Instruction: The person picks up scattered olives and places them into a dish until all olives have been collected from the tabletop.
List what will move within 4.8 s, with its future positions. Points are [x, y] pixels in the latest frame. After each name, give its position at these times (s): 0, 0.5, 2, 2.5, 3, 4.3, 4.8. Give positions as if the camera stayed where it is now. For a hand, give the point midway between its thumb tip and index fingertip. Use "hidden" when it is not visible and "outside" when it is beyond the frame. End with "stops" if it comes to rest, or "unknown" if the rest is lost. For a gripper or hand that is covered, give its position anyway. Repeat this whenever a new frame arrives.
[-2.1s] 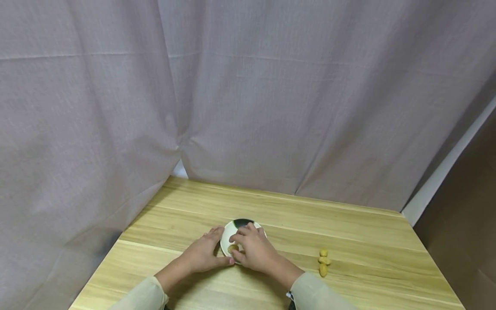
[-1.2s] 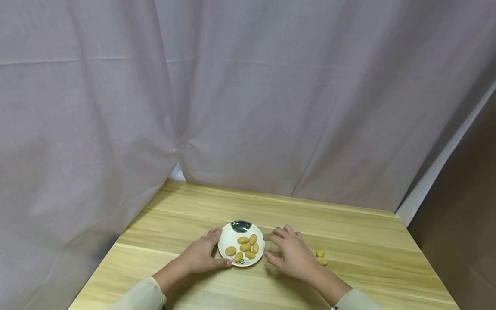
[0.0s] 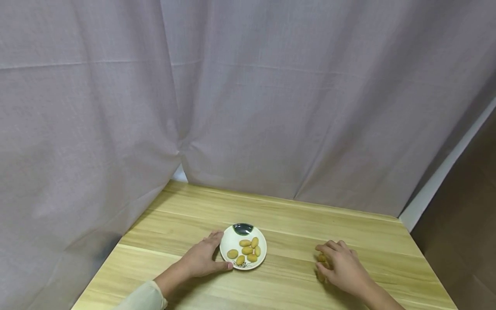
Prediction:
yellow olive: [322, 257] [321, 257] [300, 249] [281, 244] [263, 244] [236, 247] [236, 247]
right hand: [322, 256] [326, 258] [306, 250] [286, 245] [269, 244] [245, 246] [245, 246]

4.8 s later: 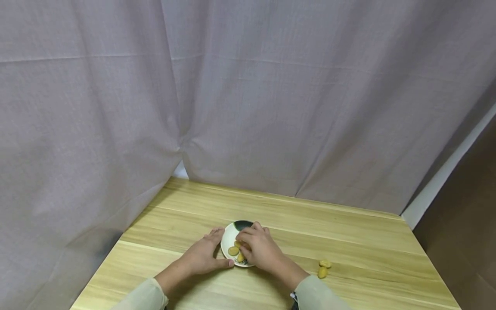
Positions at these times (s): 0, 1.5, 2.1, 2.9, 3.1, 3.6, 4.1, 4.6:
yellow olive: [325, 263] [325, 263] [325, 263] [323, 256] [320, 252] [302, 248] [282, 244] [264, 239]
right hand: [246, 243] [305, 251] [325, 260] [329, 257] [325, 253] [307, 249] [288, 245] [272, 239]

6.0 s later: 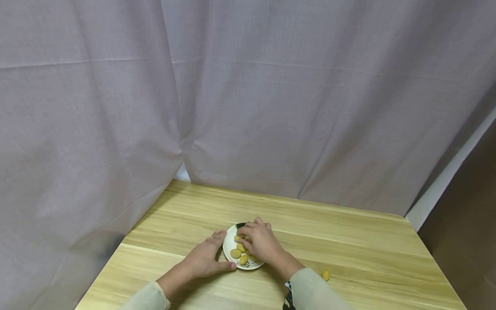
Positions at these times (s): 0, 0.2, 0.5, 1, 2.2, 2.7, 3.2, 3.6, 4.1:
yellow olive: [325, 276] [325, 276] [325, 276] hidden [326, 273] [325, 273] [313, 264] [294, 248] [274, 237]
right hand: [247, 237] [247, 237] [249, 237] [275, 244] [326, 271] [325, 274] [317, 263] [298, 248] [280, 239]

